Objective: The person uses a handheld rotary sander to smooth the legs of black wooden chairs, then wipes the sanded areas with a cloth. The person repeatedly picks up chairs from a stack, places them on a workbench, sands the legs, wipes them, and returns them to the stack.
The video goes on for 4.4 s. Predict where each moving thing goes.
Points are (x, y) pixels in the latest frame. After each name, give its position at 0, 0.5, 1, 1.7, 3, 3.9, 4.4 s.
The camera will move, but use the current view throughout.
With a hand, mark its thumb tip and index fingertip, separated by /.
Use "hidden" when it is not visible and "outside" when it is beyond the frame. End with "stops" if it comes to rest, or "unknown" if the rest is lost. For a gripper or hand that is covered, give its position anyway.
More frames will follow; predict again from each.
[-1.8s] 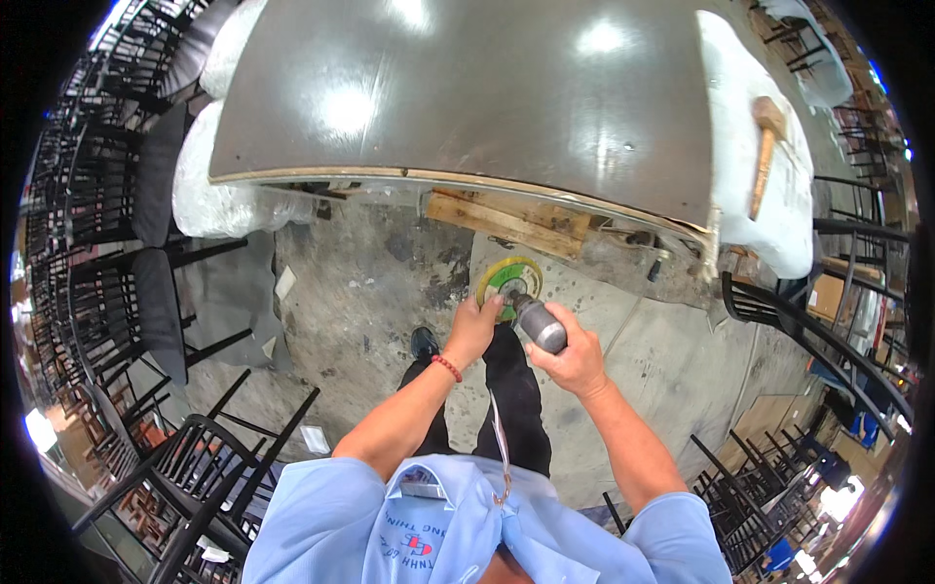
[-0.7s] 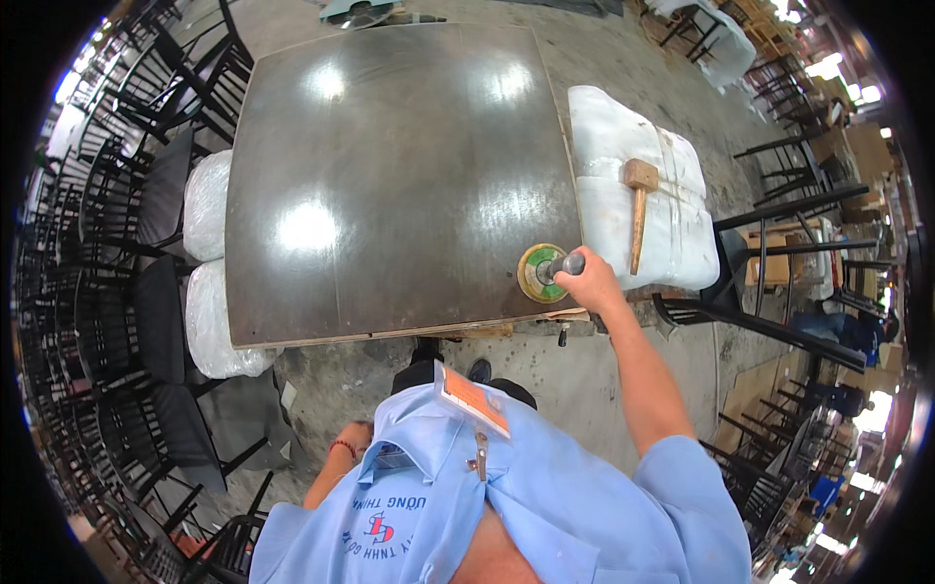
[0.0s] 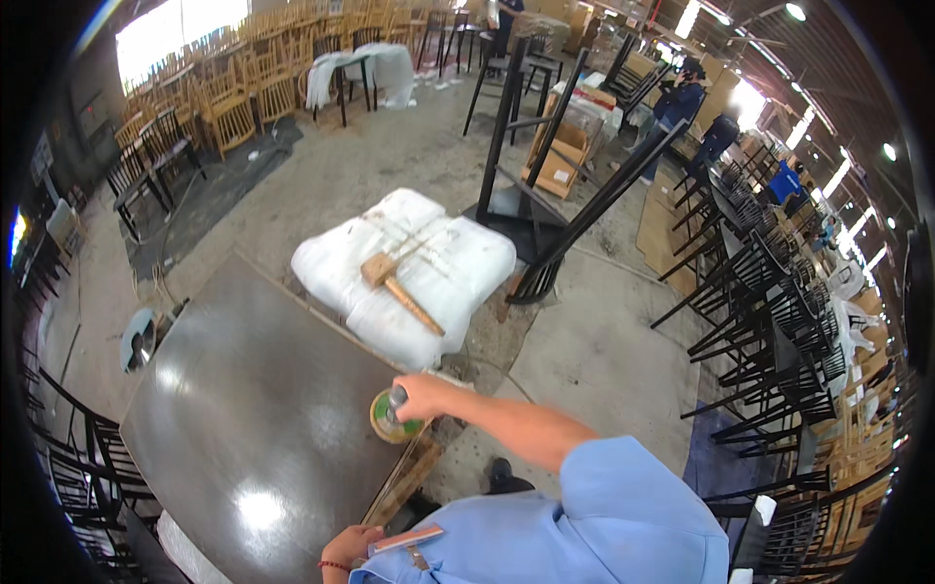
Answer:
handheld rotary sander: (396, 409) (626, 344) (733, 201) (682, 111) (716, 105) (693, 111) (690, 109)
black wooden bar chair: (529, 222) (529, 222) (565, 215) (561, 183) (665, 141) (626, 159) (631, 152)
left hand: (382, 530)/(381, 537) (525, 387)/(516, 383) (630, 187)/(610, 165) (639, 144)/(628, 138) (661, 129)/(653, 121) (665, 133)/(655, 128) (667, 132)/(656, 129)
right hand: (403, 417)/(398, 396) (637, 351)/(632, 339) (748, 209)/(741, 194) (694, 107)/(680, 96) (725, 102)/(717, 95) (700, 106)/(694, 101) (699, 106)/(690, 97)

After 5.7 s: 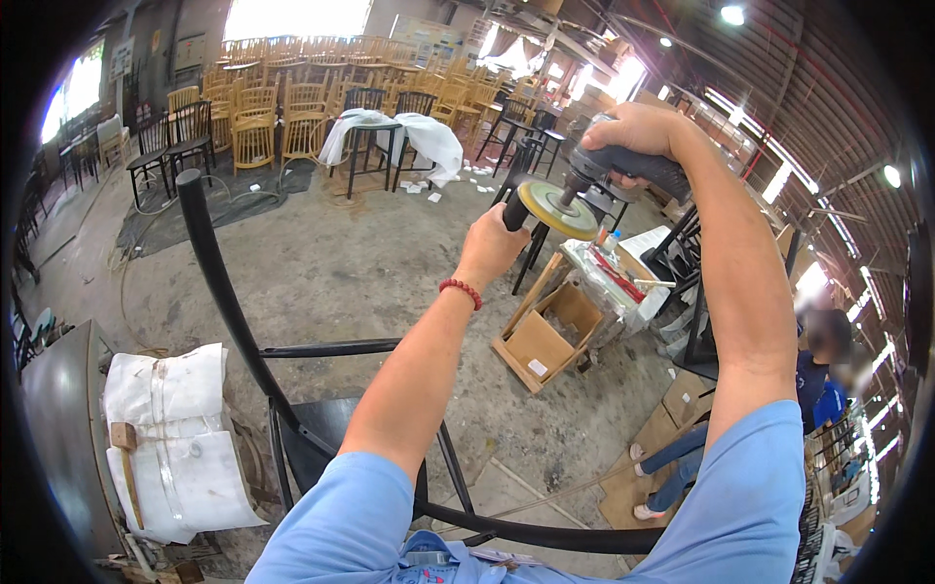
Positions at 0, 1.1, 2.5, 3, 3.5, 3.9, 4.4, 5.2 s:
handheld rotary sander: (587, 172) (365, 64) (269, 102) (596, 59) (767, 558) outside (259, 579) (162, 439)
black wooden bar chair: (333, 445) (371, 451) (384, 440) (388, 448) (357, 456) stops
left hand: (526, 230)/(513, 222) (219, 203)/(194, 209) (232, 221)/(223, 223) (235, 278)/(210, 277) (434, 564)/(436, 554) outside outside (164, 577)/(160, 571)
right hand: (587, 145)/(595, 145) (340, 19)/(357, 33) (233, 77)/(257, 77) (601, 4)/(584, 24) (793, 561)/(781, 534) outside (255, 575)/(251, 563) (172, 528)/(169, 513)

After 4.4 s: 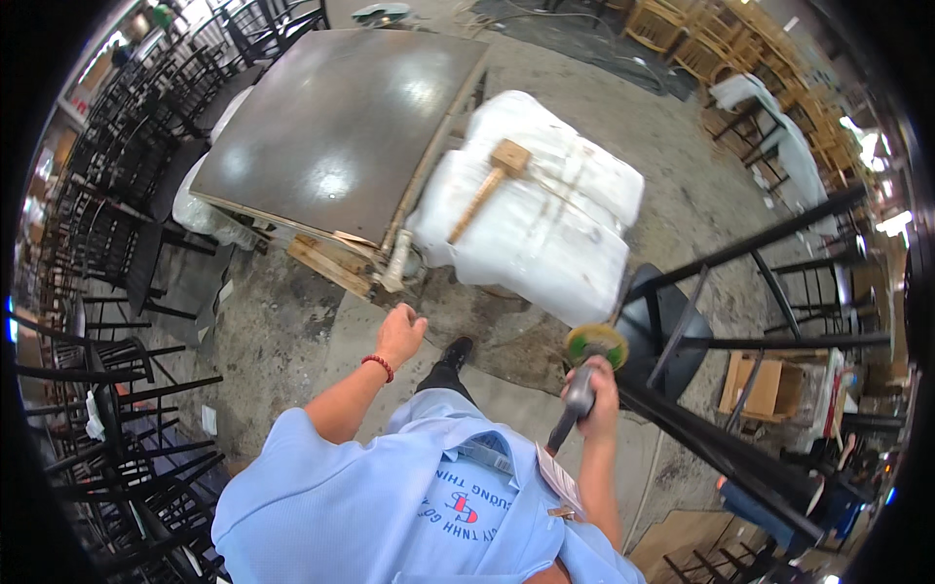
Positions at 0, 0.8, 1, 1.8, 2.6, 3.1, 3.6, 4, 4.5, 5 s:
handheld rotary sander: (584, 380) (549, 195) stops
black wooden bar chair: (665, 336) (665, 336) (665, 336) (678, 331) (685, 334) (694, 335) (723, 373) (726, 412) (736, 416) (739, 408)
rolled white cloth applicator: (397, 260) (430, 273) (528, 348) (856, 506) (849, 512) hidden hidden hidden hidden (825, 554)
left hand: (427, 326)/(415, 318) (426, 298)/(414, 287) (519, 359)/(518, 338) (779, 499)/(787, 469) (773, 501)/(785, 472) (770, 502)/(783, 475) (771, 503)/(782, 480) (780, 495)/(784, 458) (775, 505)/(782, 462) (766, 506)/(776, 468)
right hand: (597, 376)/(590, 361) (514, 271)/(519, 255) (525, 369)/(539, 343) (840, 499)/(843, 488) (836, 509)/(842, 494) (826, 513)/(834, 504) unknown

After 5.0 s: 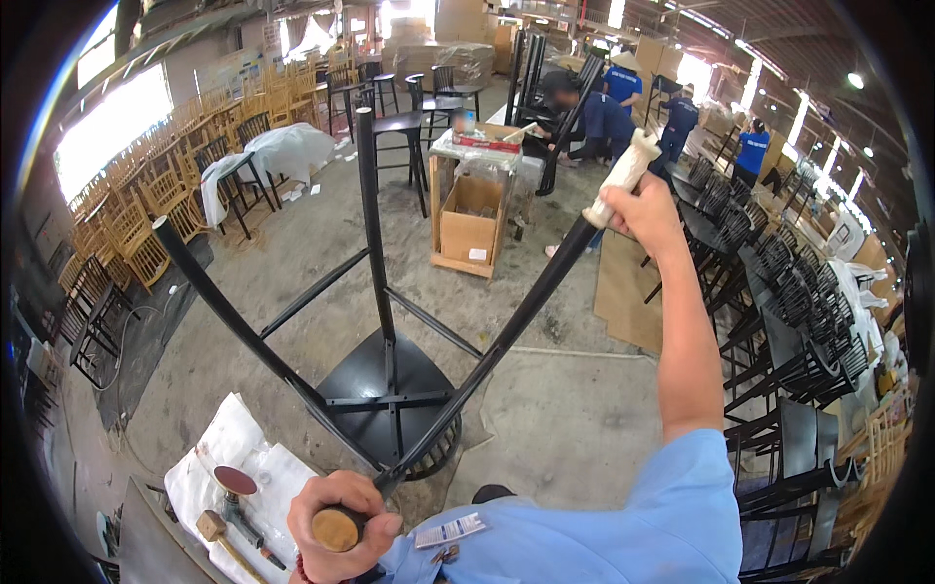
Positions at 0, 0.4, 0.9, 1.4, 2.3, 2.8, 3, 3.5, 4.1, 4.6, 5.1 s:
black wooden bar chair: (389, 397) (381, 393) (380, 378) (379, 382) (375, 395) (369, 397) (347, 385) (379, 396) stops
rolled white cloth applicator: (622, 178) (515, 98) (369, 76) (373, 76) (148, 175) (151, 184) (160, 160) (227, 479) outside outside hidden
left hand: (399, 514)/(351, 502) (400, 523)/(358, 514) (410, 528)/(368, 529) (401, 519)/(364, 521) (403, 505)/(377, 509) (406, 495)/(382, 496) (410, 497)/(379, 481) (246, 496)/(261, 475) outside outside (425, 519)/(409, 511)
right hand: (607, 184)/(611, 185) (481, 109)/(486, 109) (352, 89)/(363, 84) (361, 87)/(371, 85) (143, 196)/(151, 191) (145, 202)/(153, 199) (153, 173)/(159, 164) (241, 465)/(220, 486) (411, 356)/(404, 337) (530, 407)/(524, 396) (625, 527)/(623, 529)

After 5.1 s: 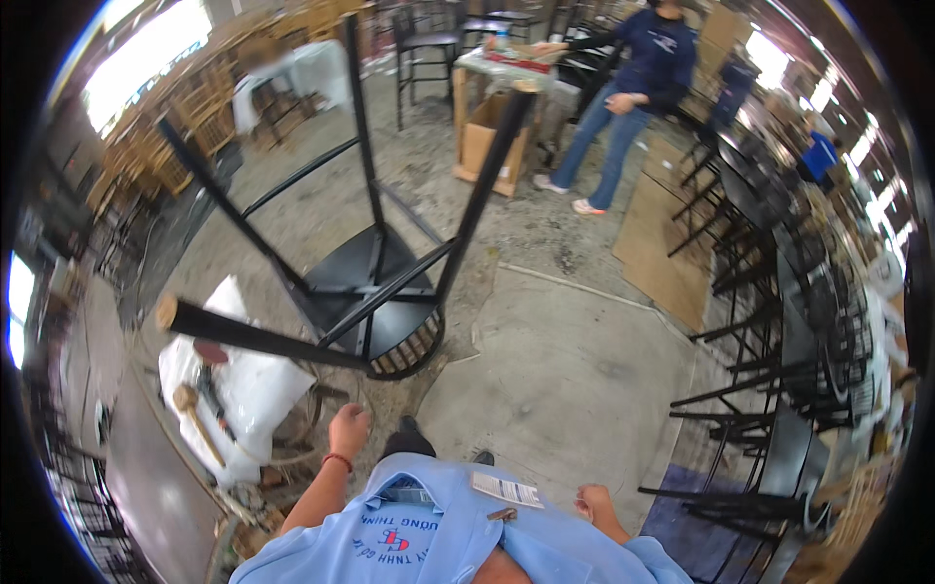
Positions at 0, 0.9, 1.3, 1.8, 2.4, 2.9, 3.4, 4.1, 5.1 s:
black wooden bar chair: (368, 289) (453, 292) (652, 336) (753, 348) (762, 278) (770, 291) (774, 292) (798, 457) hidden
left hand: (370, 414)/(359, 403) (459, 200)/(455, 195) (565, 127)/(549, 118) (594, 205)/(601, 217) (656, 308)/(661, 310) (712, 317)/(719, 320) (719, 321)/(727, 328) (688, 482)/(682, 480) outside
right hand: (580, 487)/(577, 488) (568, 485)/(556, 495) (731, 407)/(714, 389) (824, 398)/(820, 384) (795, 254)/(795, 249) (765, 308)/(765, 289) (765, 310)/(766, 292) (595, 555)/(593, 559) outside

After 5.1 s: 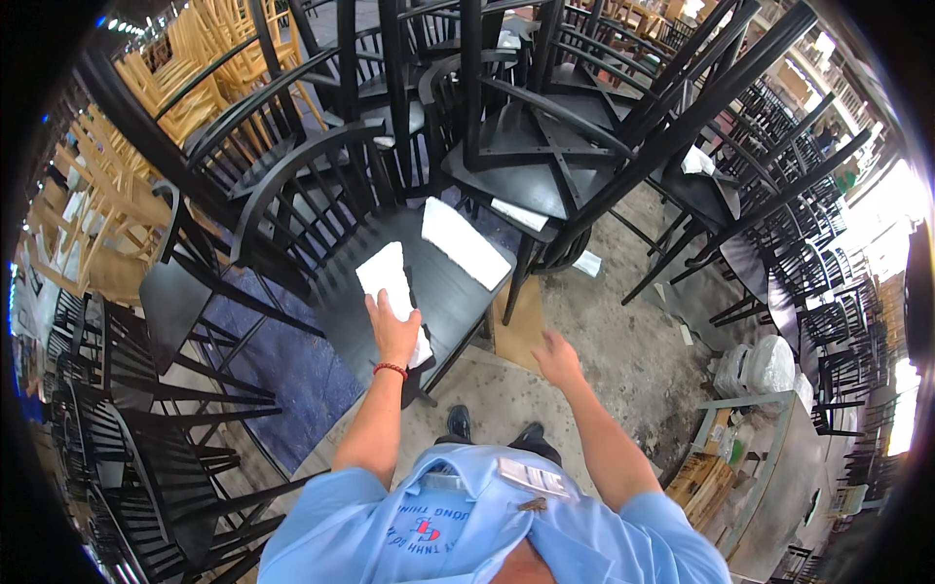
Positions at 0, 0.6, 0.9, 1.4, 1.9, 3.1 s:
white foam sheet: (392, 299) (488, 277) (576, 291) (725, 160) (715, 148) (706, 154)
white foam sheet: (465, 244) (491, 272) (575, 288) (720, 160) (711, 146) (704, 151)
black wooden bar chair: (402, 285) (402, 285) (402, 285) (402, 285) (402, 285) (463, 333)
left hand: (415, 311)/(381, 289) (493, 290)/(480, 287) (571, 322)/(560, 321) (538, 339)/(524, 347) (521, 309)/(512, 323) (326, 238)/(362, 245)
right hand: (533, 349)/(545, 334) (505, 271)/(500, 267) (591, 313)/(572, 289) (711, 173)/(720, 173) (711, 169)/(711, 165) (565, 304)/(555, 308)

